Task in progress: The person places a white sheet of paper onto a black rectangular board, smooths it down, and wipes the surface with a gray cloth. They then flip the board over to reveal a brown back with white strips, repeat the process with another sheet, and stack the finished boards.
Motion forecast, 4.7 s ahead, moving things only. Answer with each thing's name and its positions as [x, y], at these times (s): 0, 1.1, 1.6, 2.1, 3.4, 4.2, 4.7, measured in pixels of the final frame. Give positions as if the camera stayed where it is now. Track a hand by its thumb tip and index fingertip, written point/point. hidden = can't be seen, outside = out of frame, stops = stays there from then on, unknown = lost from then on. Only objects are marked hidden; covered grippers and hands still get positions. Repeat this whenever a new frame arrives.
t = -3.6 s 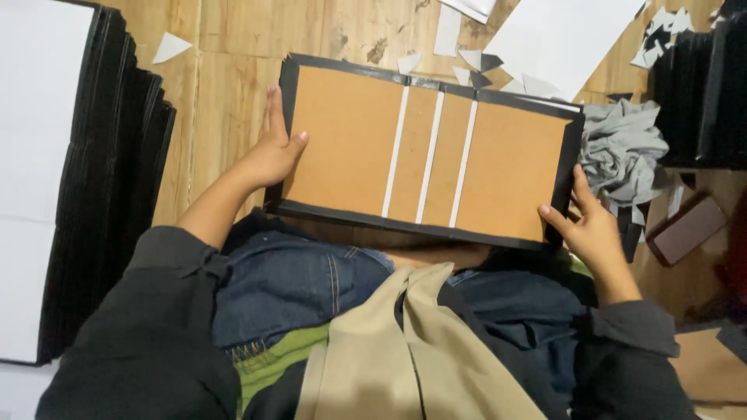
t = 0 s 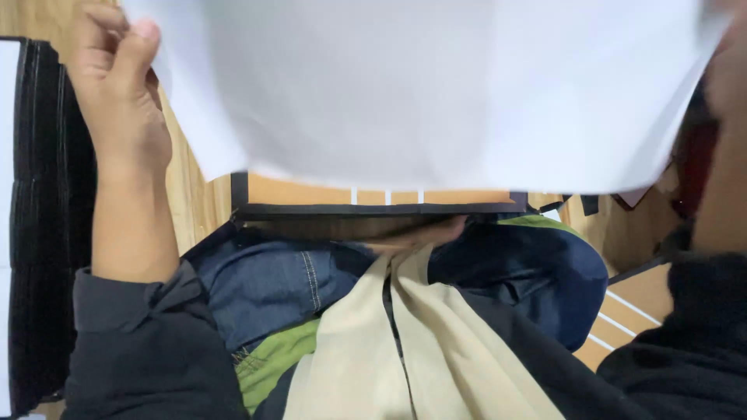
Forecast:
white paper sheet: [420, 87] [375, 161] [405, 154] [405, 149] [373, 135] stops
gray cloth: [567, 99] [567, 99] [567, 99] [567, 99] [567, 99] [453, 141] [477, 145]
left hand: [156, 29]/[132, 43] [234, 120]/[255, 92] [237, 111]/[256, 83] [234, 108]/[248, 74] [384, 149]/[382, 93] [326, 120]/[324, 80] [324, 122]/[322, 72]
right hand: [664, 17]/[648, 16] [525, 96]/[528, 86] [524, 107]/[529, 93] [523, 107]/[527, 91] [567, 122]/[620, 108] [413, 169]/[410, 143] [428, 180]/[432, 158]

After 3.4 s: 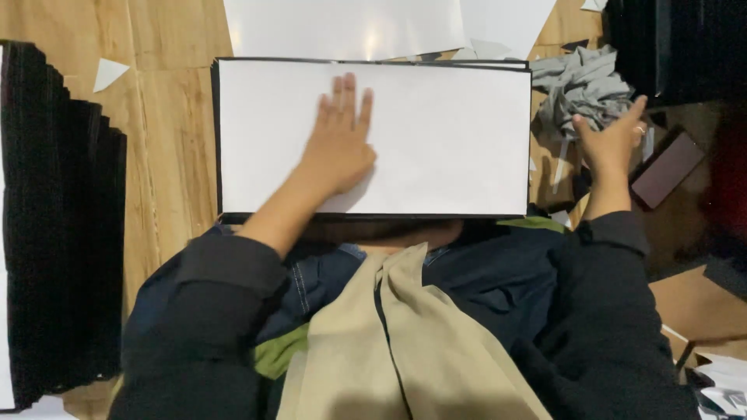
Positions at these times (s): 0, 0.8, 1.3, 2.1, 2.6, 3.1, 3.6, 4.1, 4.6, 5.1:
gray cloth: [580, 89] [445, 141] [468, 146] [435, 119] [436, 149] [419, 158] [410, 111] [386, 113] [407, 159] [554, 142]
left hand: [371, 151]/[367, 93] [306, 124]/[305, 81] [306, 125]/[301, 73] [302, 127]/[293, 75] [303, 128]/[293, 76] [303, 128]/[291, 76] [284, 110]/[269, 65] [218, 94]/[250, 64] [262, 113]/[252, 69] [262, 128]/[240, 77]
right hand: [576, 119]/[636, 102] [400, 174]/[396, 147] [415, 184]/[418, 162] [360, 125]/[352, 111] [370, 175]/[350, 149] [360, 201]/[347, 185] [320, 124]/[310, 112] [305, 143]/[291, 116] [335, 213]/[318, 185] [544, 139]/[546, 113]

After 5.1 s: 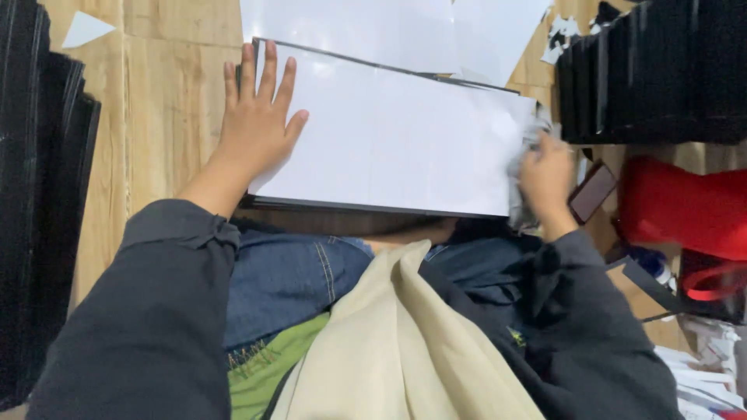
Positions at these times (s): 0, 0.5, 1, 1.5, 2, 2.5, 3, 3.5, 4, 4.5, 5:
gray cloth: [535, 163] [453, 151] [537, 171] [737, 148] [515, 159] [482, 105] [504, 188] [537, 133] [530, 154] stops
left hand: [306, 115]/[293, 61] [353, 121]/[347, 78] [353, 120]/[348, 77] [355, 117]/[356, 69] [354, 109]/[353, 67] [348, 112]/[348, 72] [348, 113]/[347, 63] [427, 227]/[455, 172] [434, 223]/[449, 161] [437, 219]/[451, 160] [294, 31]/[353, 31]
right hand: [535, 158]/[535, 138] [393, 174]/[384, 135] [559, 139]/[568, 126] outside [514, 139]/[518, 124] [442, 110]/[456, 92] [493, 192]/[497, 160] [566, 150]/[555, 142] outside unknown

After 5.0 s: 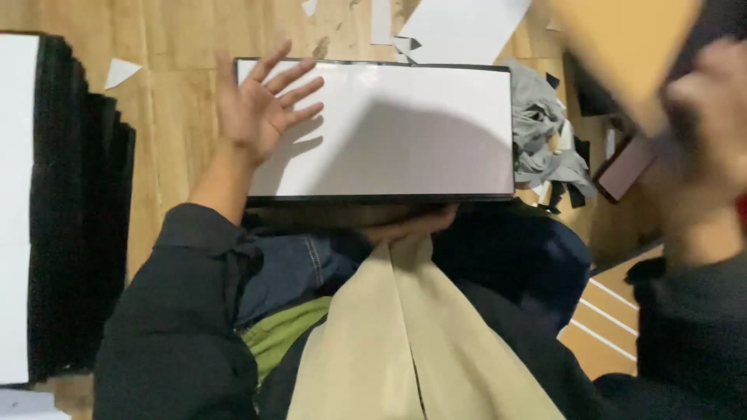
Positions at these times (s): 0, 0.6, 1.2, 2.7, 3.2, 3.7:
black-edged brown board with white strips: [636, 58] [390, 134] [378, 139] [368, 155] stops
left hand: [219, 58]/[290, 46] [275, 133]/[250, 106] [264, 129]/[222, 88] unknown
right hand: [637, 93]/[669, 92] [470, 129]/[502, 96] [468, 126]/[497, 100] [477, 139]/[481, 102] [461, 123]/[475, 103] [478, 113]/[492, 98]

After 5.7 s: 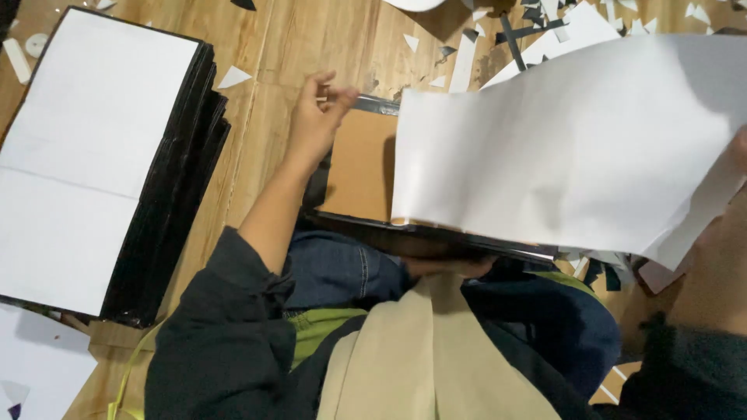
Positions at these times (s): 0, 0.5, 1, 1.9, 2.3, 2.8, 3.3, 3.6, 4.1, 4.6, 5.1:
gray cloth: [589, 254] [589, 254] [589, 254] [589, 254] [589, 254] [589, 254] [589, 254] [589, 254] [589, 254] [589, 254] [589, 202]
white paper sheet: hidden [564, 181] [534, 129] [454, 186] [455, 186] [437, 190] [427, 186] [430, 183] [440, 181] [433, 177] [433, 177]
left hand: [353, 90]/[336, 74] [415, 126]/[398, 110] [333, 100]/[315, 86] [308, 136]/[337, 104] [316, 133]/[342, 102] [325, 129]/[344, 108] [328, 130]/[345, 111] [328, 131]/[346, 112] [327, 147]/[336, 107] [424, 149]/[428, 115] [390, 136]/[372, 96]

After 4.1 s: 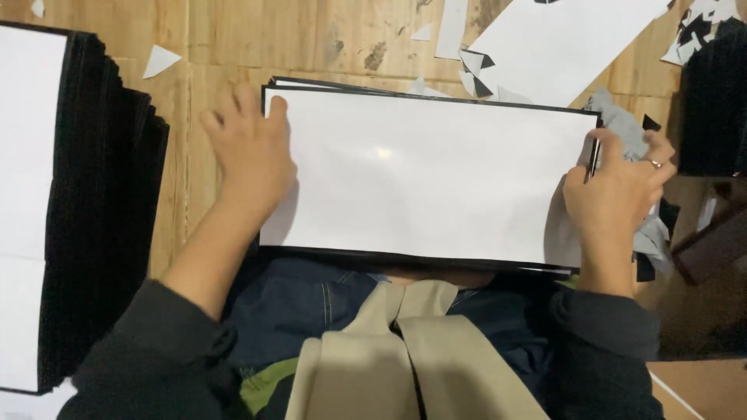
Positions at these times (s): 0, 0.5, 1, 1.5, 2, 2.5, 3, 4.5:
gray cloth: [630, 157] [630, 157] [628, 178] [546, 222] [537, 180] [561, 186] [545, 231] [473, 197]
left hand: [272, 160]/[274, 106] [395, 153]/[396, 107] [346, 144]/[314, 92] [370, 163]/[361, 104] [359, 173]/[361, 118] [358, 172]/[362, 118] [356, 168]/[361, 112] [307, 124]/[311, 81]
right hand: [590, 175]/[595, 138] [474, 167]/[496, 123] [599, 186]/[604, 185] [415, 239]/[407, 228] [425, 138]/[423, 137] [477, 152]/[475, 153] [460, 273]/[454, 269] [336, 209]/[318, 171]

